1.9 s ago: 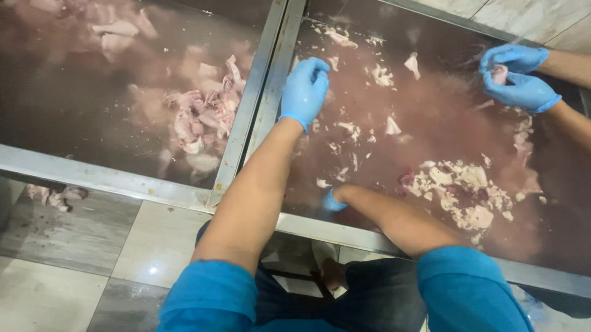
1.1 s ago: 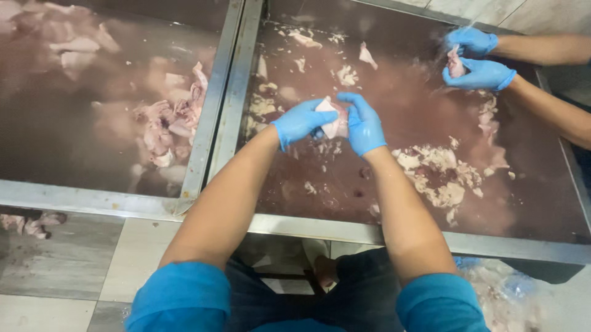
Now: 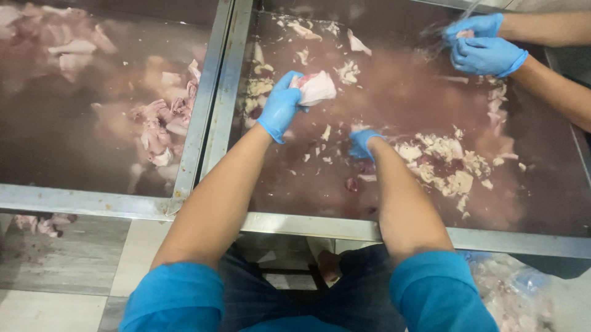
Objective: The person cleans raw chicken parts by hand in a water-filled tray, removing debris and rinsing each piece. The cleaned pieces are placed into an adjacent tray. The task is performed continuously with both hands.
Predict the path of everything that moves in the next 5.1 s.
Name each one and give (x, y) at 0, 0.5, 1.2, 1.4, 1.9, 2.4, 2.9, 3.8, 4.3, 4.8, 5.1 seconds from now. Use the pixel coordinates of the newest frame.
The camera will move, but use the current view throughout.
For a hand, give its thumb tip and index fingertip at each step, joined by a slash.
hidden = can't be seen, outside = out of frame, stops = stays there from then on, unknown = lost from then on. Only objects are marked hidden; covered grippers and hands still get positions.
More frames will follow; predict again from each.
raw chicken piece with pale skin: (314, 88) (309, 96) (317, 93) (319, 93) (212, 47) hidden hidden hidden hidden hidden hidden
raw chicken thigh with pale skin: hidden hidden hidden hidden hidden hidden hidden (334, 96) (315, 88) (313, 98) (316, 110)
left hand: (299, 92)/(307, 83) (299, 93)/(307, 85) (308, 98)/(313, 89) (313, 102)/(317, 94) (216, 55)/(210, 50) (242, 64)/(217, 37) (279, 74)/(277, 55) (328, 102)/(332, 94) (308, 95)/(318, 84) (307, 101)/(316, 85) (320, 112)/(327, 96)
right hand: (345, 137)/(344, 134) (337, 103)/(336, 100) (332, 100)/(338, 105) (322, 104)/(323, 104) (335, 168)/(325, 155) (331, 185)/(334, 181) (320, 189)/(324, 188) (351, 86)/(344, 94) (360, 106)/(359, 111) (348, 97)/(341, 98) (332, 94)/(332, 103)

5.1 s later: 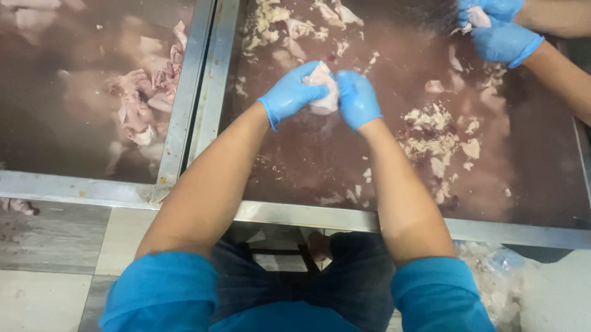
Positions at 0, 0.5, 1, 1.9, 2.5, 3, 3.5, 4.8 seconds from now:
raw chicken thigh with pale skin: (322, 89) (320, 98) (319, 104) (317, 111) (302, 81) (317, 83) (315, 78) (315, 77)
left hand: (327, 92)/(336, 74) (328, 106)/(331, 67) (324, 100)/(323, 98) (317, 109)/(326, 106) (310, 84)/(314, 75) (313, 92)/(322, 76) (312, 87)/(320, 70) (305, 54)/(321, 62)
right hand: (341, 72)/(339, 82) (326, 86)/(319, 87) (340, 78)/(333, 87) (339, 94)/(339, 97) (338, 88)/(331, 89) (350, 79)/(352, 81) (338, 86)/(336, 91) (329, 77)/(324, 86)

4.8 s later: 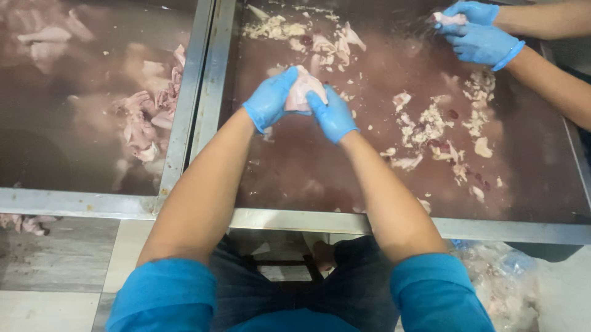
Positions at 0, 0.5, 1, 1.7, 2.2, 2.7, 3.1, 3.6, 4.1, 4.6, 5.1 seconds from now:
raw chicken thigh with pale skin: (304, 91) (303, 86) (169, 43) (166, 92) stops
raw chicken piece with loose skin: hidden hidden hidden hidden (300, 152) (325, 121) (333, 104) (312, 124) (311, 107) (327, 89) (323, 100)
left hand: (293, 71)/(309, 77) (300, 92)/(305, 82) (185, 32)/(178, 28) (266, 56)/(267, 46) (310, 85)/(308, 83) (321, 118)/(327, 114) (325, 115)/(326, 110) (311, 122)/(310, 126) (314, 111)/(313, 102) (328, 101)/(331, 87) (316, 103)/(332, 96)
right hand: (318, 90)/(314, 99) (339, 96)/(340, 105) (313, 180)/(321, 175) (306, 195)/(313, 186) (315, 148)/(317, 141) (337, 108)/(349, 104) (343, 88)/(351, 82) (362, 99)/(361, 102) (338, 92)/(327, 105) (340, 79)/(336, 70) (375, 103)/(371, 109)

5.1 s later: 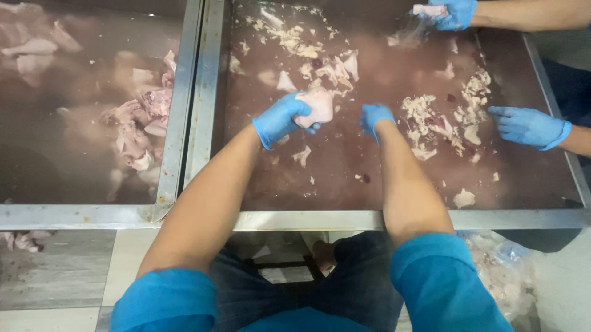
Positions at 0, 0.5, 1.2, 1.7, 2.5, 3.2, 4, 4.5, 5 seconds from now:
raw chicken piece with loose skin: (315, 106) (311, 95) (314, 110) (307, 99) (309, 126) (176, 43) hidden hidden hidden
large raw chicken thigh: hidden hidden hidden hidden hidden hidden (311, 196) (302, 111) (313, 102)
left hand: (309, 109)/(324, 101) (313, 111)/(317, 101) (307, 106)/(320, 101) (305, 109)/(307, 101) (314, 120)/(314, 119) (196, 44)/(178, 43) (285, 64)/(276, 51) (302, 73)/(312, 89) (313, 106)/(315, 95)
right hand: (365, 106)/(361, 112) (316, 100)/(324, 98) (331, 83)/(333, 89) (347, 103)/(340, 112) (326, 100)/(325, 103) (314, 183)/(315, 172) (305, 200)/(298, 197) (305, 128)/(298, 101) (327, 85)/(322, 87)

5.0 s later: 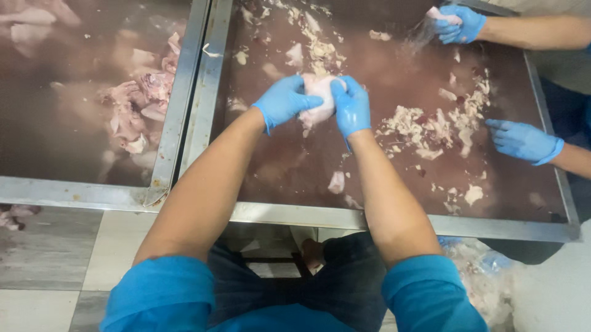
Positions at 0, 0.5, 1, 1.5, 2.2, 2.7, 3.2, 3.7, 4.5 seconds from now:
large raw chicken thigh: (319, 98) (325, 82) (307, 69) (321, 85) (311, 84) (310, 85) (320, 121) (309, 92) (303, 97)
left hand: (319, 101)/(322, 90) (316, 104)/(317, 104) (318, 82)/(317, 68) (329, 101)/(332, 85) (321, 106)/(320, 79) (317, 98)/(317, 86) (326, 121)/(332, 118) (302, 87)/(312, 82) (304, 89)/(312, 81)
right hand: (333, 82)/(328, 83) (330, 90)/(338, 78) (324, 86)/(326, 78) (349, 79)/(337, 88) (329, 93)/(332, 101) (338, 95)/(336, 104) (351, 92)/(353, 101) (337, 88)/(318, 99) (315, 103)/(307, 92)

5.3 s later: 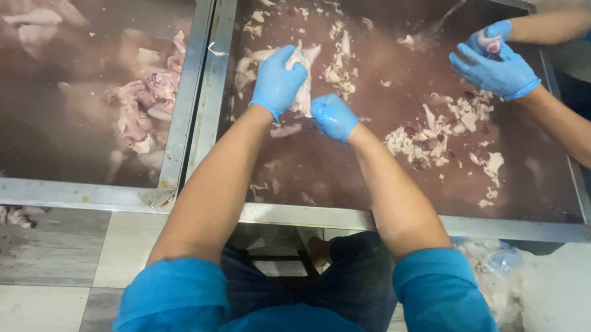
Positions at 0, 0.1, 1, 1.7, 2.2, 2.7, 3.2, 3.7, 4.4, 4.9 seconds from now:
large raw chicken thigh: (300, 76) (289, 68) (289, 97) (131, 44) hidden hidden hidden hidden hidden hidden
small pink raw chicken piece: hidden hidden hidden hidden (329, 98) (315, 99) (303, 91) (318, 100) (324, 110) (321, 114)
left hand: (300, 64)/(294, 49) (279, 54)/(277, 46) (290, 72)/(282, 73) (163, 35)/(133, 41) (316, 60)/(317, 87) (317, 95)/(320, 97) (300, 94)/(309, 87) (312, 94)/(323, 89) (324, 118)/(328, 114) (323, 119)/(327, 118)
right hand: (312, 111)/(315, 123) (312, 117)/(313, 127) (336, 124)/(340, 122) (316, 197)/(317, 196) (331, 102)/(324, 96) (369, 76)/(341, 86) (344, 99)/(334, 96) (331, 90)/(335, 91) (333, 87)/(343, 95) (334, 91)/(334, 96)

